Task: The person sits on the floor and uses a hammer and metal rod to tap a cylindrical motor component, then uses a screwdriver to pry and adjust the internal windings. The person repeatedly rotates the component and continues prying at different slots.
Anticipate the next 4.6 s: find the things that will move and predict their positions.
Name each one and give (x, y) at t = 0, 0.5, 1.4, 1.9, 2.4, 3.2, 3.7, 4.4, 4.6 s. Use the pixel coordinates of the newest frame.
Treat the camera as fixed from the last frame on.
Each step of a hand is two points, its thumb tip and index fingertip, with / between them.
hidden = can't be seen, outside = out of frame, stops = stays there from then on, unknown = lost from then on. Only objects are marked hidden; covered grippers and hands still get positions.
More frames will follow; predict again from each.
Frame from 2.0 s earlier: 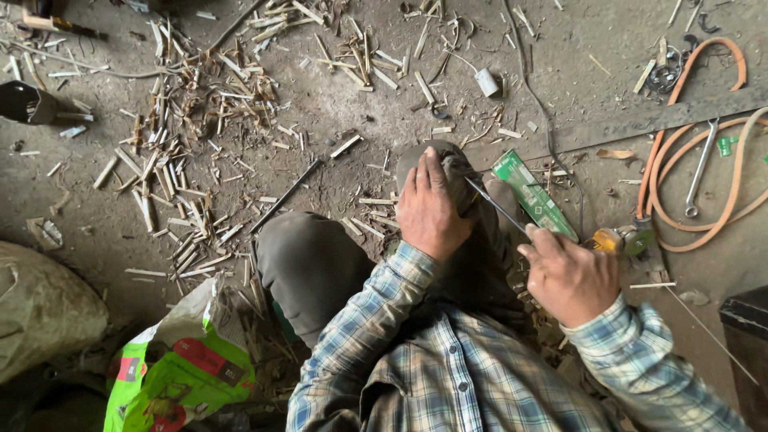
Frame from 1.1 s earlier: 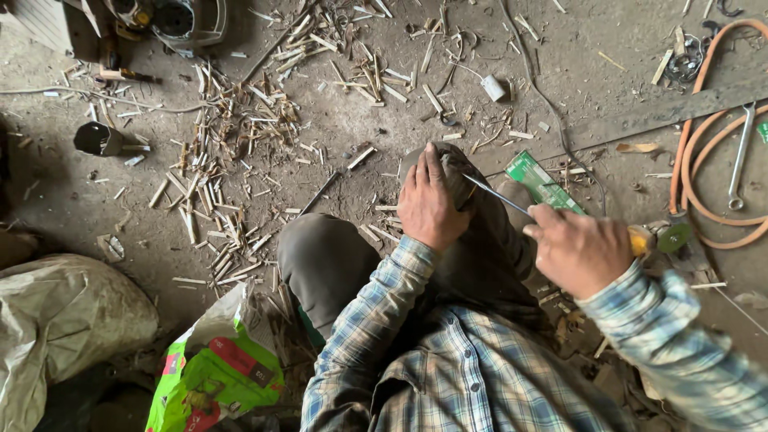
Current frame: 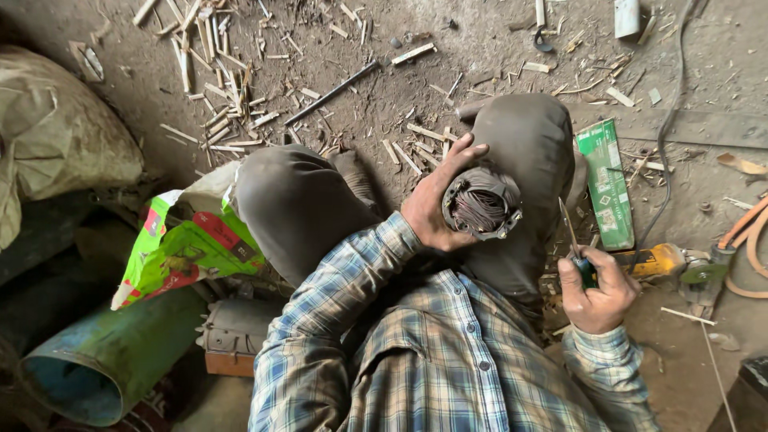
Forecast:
cylindrical motor stator with copper windings: (481, 204) (469, 203) (471, 198) (468, 196) stops
green-handled screwdriver: (576, 248) (558, 238) (555, 216) (633, 210) (602, 230) (566, 229) (548, 128) (536, 122) (544, 119)
left hand: (478, 238)/(470, 151) (465, 232)/(468, 161) (455, 208)/(464, 202) (452, 213)/(463, 211) (452, 210)/(466, 207) (454, 204)/(473, 204) stops
right hand: (564, 258)/(582, 248) (547, 248)/(566, 237) (550, 230)/(565, 210) (659, 266)/(675, 245) (695, 268)/(669, 239) (664, 307)/(607, 239) (613, 99)/(585, 92) (574, 90)/(556, 79) (602, 62)/(566, 69)

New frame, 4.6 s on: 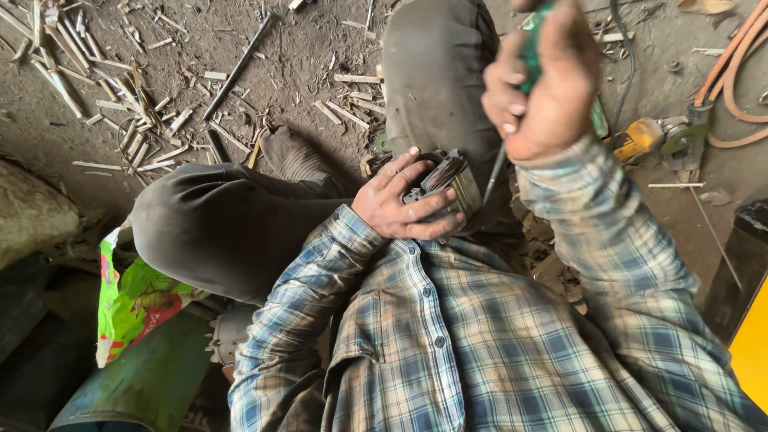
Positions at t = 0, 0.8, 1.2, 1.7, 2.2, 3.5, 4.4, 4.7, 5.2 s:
cylindrical motor stator with copper windings: (449, 188) (445, 187) (446, 184) (440, 182) (465, 201) (466, 167) (475, 174) (481, 171) (490, 174)
green-handled screwdriver: (520, 106) (602, 220) (589, 246) (539, 131) (637, 172) (575, 168) (585, 241) (575, 244) (621, 195)
left hand: (441, 207)/(461, 213) (444, 205)/(460, 212) (442, 205)/(466, 206) (437, 198)/(451, 192) (458, 217)/(476, 203) (490, 219)/(432, 125) (497, 218)/(439, 139) (489, 201)/(439, 141) (484, 189)/(456, 145)
right hand: (585, 14)/(534, 27) (754, 263)/(686, 206) (691, 316)/(655, 254) (617, 85)/(563, 61) (754, 138)/(733, 90) (596, 178)/(590, 160) (590, 256)/(604, 232) (588, 260)/(597, 236) (635, 207)/(633, 172)

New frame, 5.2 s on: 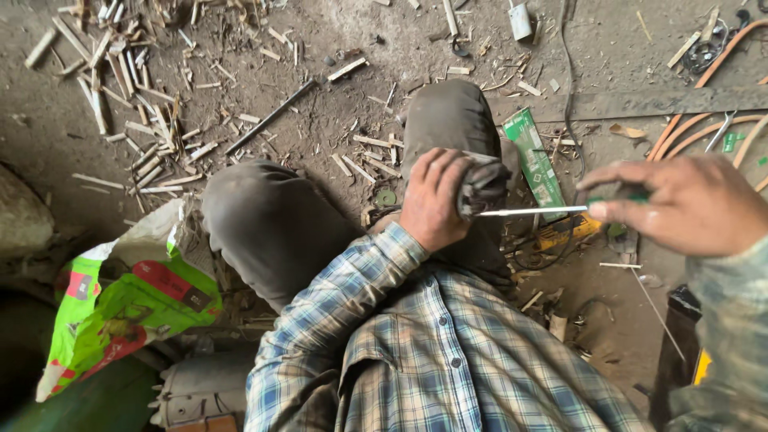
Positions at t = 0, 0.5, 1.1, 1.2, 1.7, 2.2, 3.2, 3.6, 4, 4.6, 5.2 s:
cylindrical motor stator with copper windings: (480, 184) (457, 169) (461, 174) (462, 173) (450, 162) (434, 156) (460, 174) (467, 195) (470, 191) (480, 200) (456, 178)
green-handled screwdriver: (582, 208) (598, 223) (599, 230) (599, 230) (560, 226) (590, 251) (575, 258) (602, 238) (711, 278) (653, 259) (599, 261)
left hand: (472, 203)/(458, 149) (480, 209)/(430, 132) (482, 208)/(436, 137) (483, 208)/(437, 136) (480, 201)/(427, 133) (396, 154)/(423, 134) (417, 154)/(465, 157) (434, 166)/(479, 174) (437, 163)/(487, 180) (448, 169)/(496, 185) (426, 170)/(455, 152)
right hand: (593, 214)/(590, 192) (615, 248)/(616, 214) (613, 249)/(614, 219) (611, 245)/(611, 215) (566, 237)/(571, 221) (599, 267)/(616, 239) (573, 272)/(586, 250) (623, 284)/(644, 261) outside outside/(753, 277) (692, 349)/(719, 297)

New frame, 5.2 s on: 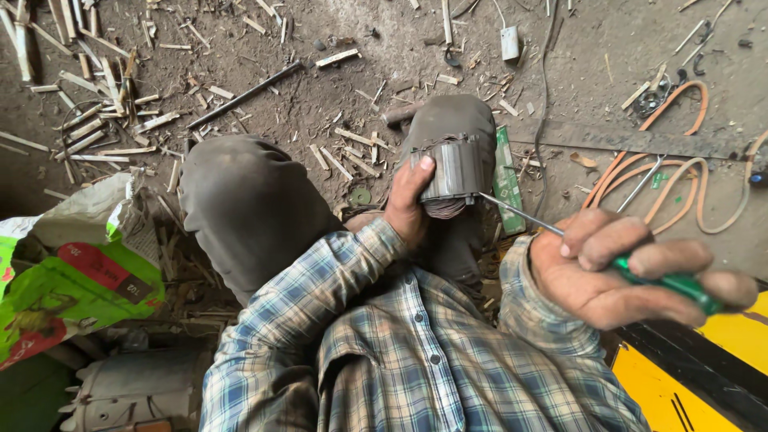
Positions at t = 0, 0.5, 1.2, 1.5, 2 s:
green-handled screwdriver: (600, 250) (606, 175) (597, 161) (633, 153) (533, 180)
right hand: (685, 324)/(707, 278) (712, 157)/(685, 131) (706, 134)/(671, 108) (720, 135)/(679, 109) (649, 130)/(611, 113)

